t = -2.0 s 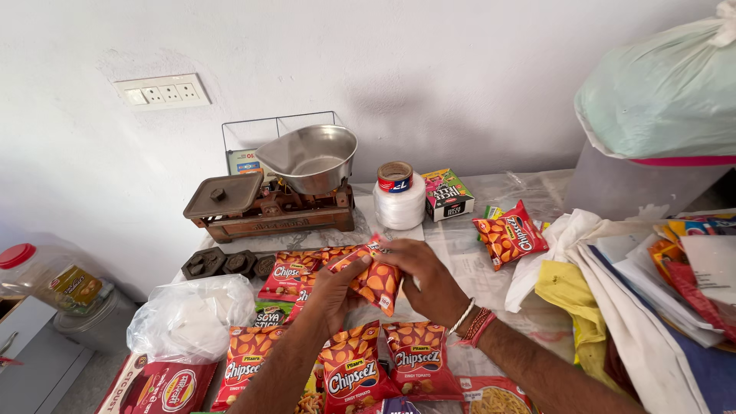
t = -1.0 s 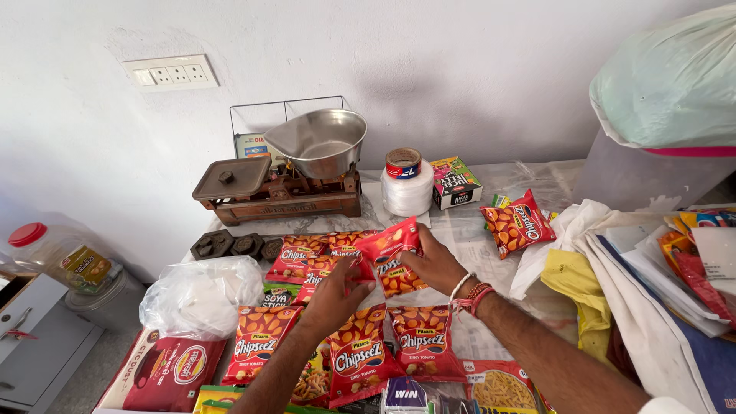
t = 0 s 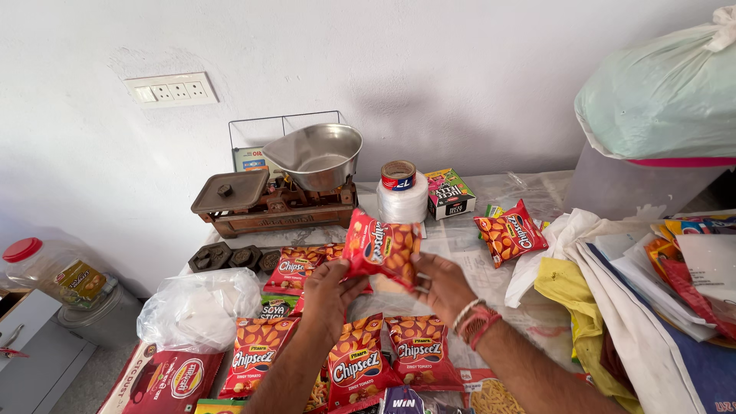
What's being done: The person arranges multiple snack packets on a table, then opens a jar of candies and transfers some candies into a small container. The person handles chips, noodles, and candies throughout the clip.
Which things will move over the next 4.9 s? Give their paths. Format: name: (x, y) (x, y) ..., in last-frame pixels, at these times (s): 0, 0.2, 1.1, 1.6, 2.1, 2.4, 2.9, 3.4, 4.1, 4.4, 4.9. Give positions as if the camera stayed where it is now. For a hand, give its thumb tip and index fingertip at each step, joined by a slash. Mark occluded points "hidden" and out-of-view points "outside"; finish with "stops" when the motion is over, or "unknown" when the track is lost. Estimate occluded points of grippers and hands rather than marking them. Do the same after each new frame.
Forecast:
red Chipseez chips packet: (382, 248) (398, 249) (374, 301) (380, 308) stops
red Chipseez chips packet: (509, 233) (509, 233) (509, 233) (509, 233) (509, 233) (509, 233) (506, 231) (474, 246) (393, 265) (391, 267) (398, 272)
left hand: (344, 261)/(351, 264) (357, 296)/(357, 293) (357, 334)/(382, 323) (373, 322)/(377, 314) (393, 369)/(395, 331) (384, 370)/(388, 329) (402, 353)/(388, 335) (403, 327)/(392, 301) (338, 291)/(335, 269) (346, 291)/(331, 268) (383, 291)/(371, 267)
right hand: (414, 255)/(409, 258) (430, 235)/(429, 237) (379, 283)/(382, 282) (408, 290)/(408, 282) (422, 336)/(414, 321) (414, 343)/(404, 327) (490, 249)/(525, 229) (474, 259)/(490, 229) (395, 275)/(390, 250) (395, 280)/(391, 247) (411, 276)/(404, 253)

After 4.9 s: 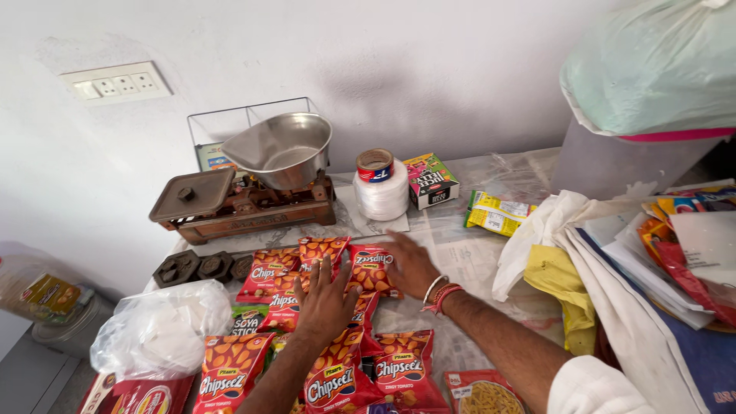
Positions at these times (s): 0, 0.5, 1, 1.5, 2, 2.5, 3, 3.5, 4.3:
yellow noodles snack packet: (501, 215) (494, 210) (454, 201) hidden hidden hidden hidden outside outside
left hand: (359, 289)/(346, 263) (387, 297)/(379, 279) (369, 289)/(351, 253) (329, 407)/(330, 355) (203, 405)/(212, 395) (32, 393)/(41, 382) outside outside outside/(288, 413)
right hand: (391, 268)/(382, 245) (485, 230)/(491, 209) (470, 191)/(476, 190) (386, 303)/(374, 293) (375, 342)/(370, 329) outside outside (309, 389)/(314, 361) outside

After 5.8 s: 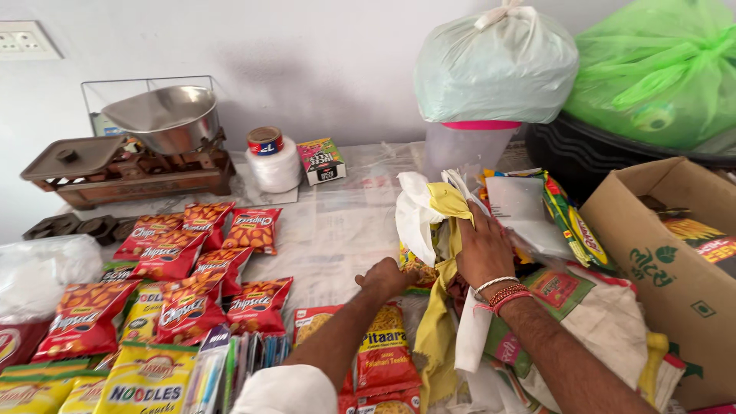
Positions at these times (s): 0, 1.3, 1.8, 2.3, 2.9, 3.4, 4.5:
yellow noodles snack packet: (416, 267) (115, 371) outside outside (57, 317) (120, 284) (113, 290)
white cloth bag: (415, 214) (365, 209) stops
stack of folded cloth bags: (506, 259) (459, 262) stops
yellow cloth: (449, 247) (398, 244) stops
left hand: (420, 279)/(396, 277) outside outside outside (55, 343)/(53, 341) (106, 304)/(98, 304) (157, 312)/(150, 277)
right hand: (467, 250)/(462, 212) (164, 318)/(213, 269) (120, 332)/(159, 297) (178, 336)/(151, 317) (179, 312)/(175, 291) (191, 310)/(186, 292) (210, 296)/(204, 274)

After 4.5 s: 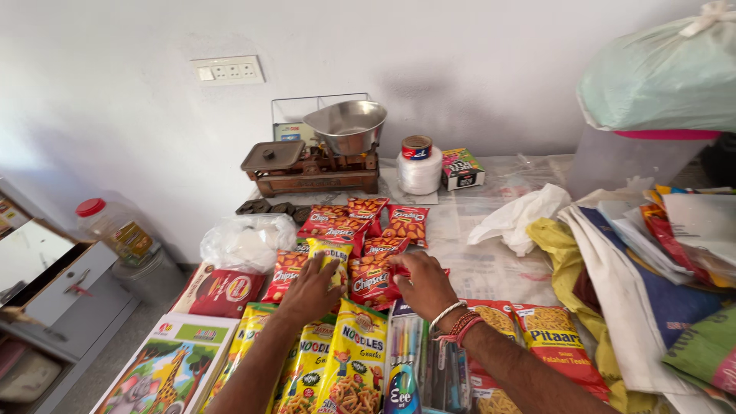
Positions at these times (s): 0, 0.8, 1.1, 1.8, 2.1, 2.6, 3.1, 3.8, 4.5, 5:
yellow noodles snack packet: (328, 263) (317, 281) stops
white cloth bag: (520, 216) (520, 216) (520, 216) (520, 216) (520, 216) (520, 216) (520, 216) (520, 216) (634, 243) (617, 266)
stack of folded cloth bags: (650, 287) (650, 287) (650, 287) (650, 287) (650, 287) (727, 307) outside (718, 282) outside outside
yellow cloth: (563, 259) (563, 259) (563, 259) (563, 259) (563, 259) (592, 278) (687, 270) outside stops
left hand: (344, 287)/(336, 258) (392, 269)/(384, 250) (407, 281)/(399, 263) (446, 293)/(440, 273) (514, 306)/(507, 286) (567, 299)/(545, 277) (659, 324)/(649, 280) (511, 268)/(505, 254) (617, 273)/(624, 287) (688, 222)/(646, 190)
right hand: (397, 280)/(391, 260) (476, 267)/(472, 253) (460, 278)/(457, 266) (471, 287)/(475, 271) (547, 297)/(556, 269) (697, 332)/(703, 288) (729, 326)/(730, 281) (651, 328)/(649, 289) (683, 272)/(668, 247) (698, 311)/(673, 276)

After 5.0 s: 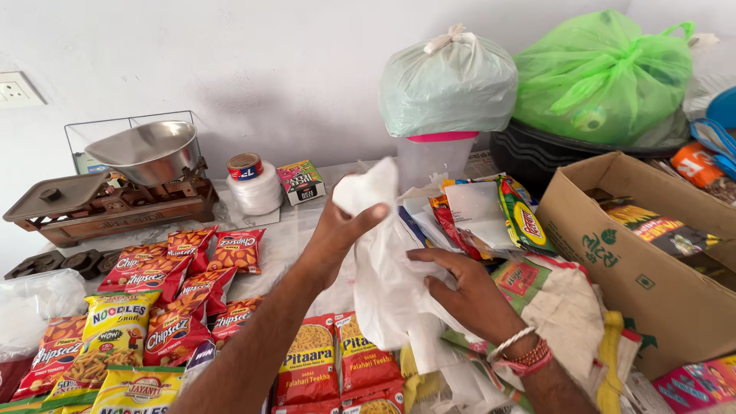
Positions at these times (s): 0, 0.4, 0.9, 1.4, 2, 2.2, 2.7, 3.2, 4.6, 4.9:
white cloth bag: (385, 255) (396, 254) (440, 237) (433, 258) (438, 246) stops
Jucee Jelly candy box: (300, 182) (300, 182) (300, 182) (300, 182) (300, 182) (300, 182) (291, 180) (289, 195) stops
left hand: (382, 212)/(376, 185) (369, 170)/(374, 165) (391, 186)/(370, 166) (413, 270)/(400, 247) (315, 247)/(306, 231) (296, 227)/(279, 216) (285, 208)/(284, 197) (284, 223)/(281, 207) (274, 308)/(277, 270) (241, 362)/(249, 317)
right hand: (428, 285)/(414, 257) (384, 296)/(382, 275) (480, 288)/(473, 282) (435, 328)/(457, 300) (312, 236)/(324, 213) (302, 218)/(318, 203) (311, 199)/(315, 190) (304, 221)/(312, 210) (264, 300)/(258, 266) (234, 352)/(233, 307)

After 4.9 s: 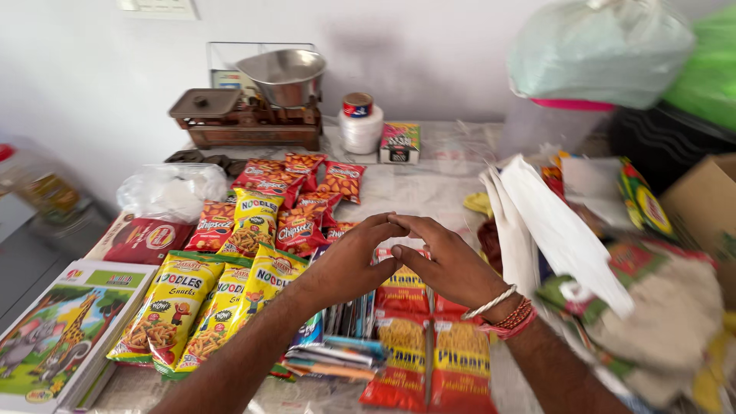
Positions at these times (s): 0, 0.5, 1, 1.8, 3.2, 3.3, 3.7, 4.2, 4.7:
left hand: (396, 265)/(405, 231) (330, 317)/(353, 287) (353, 344)/(376, 302) (439, 369)/(462, 333) outside/(35, 362) (10, 403)/(34, 352) outside outside outside
right hand: (397, 253)/(392, 218) (338, 314)/(341, 268) (356, 349)/(360, 292) (475, 377)/(479, 322) outside outside outside outside outside

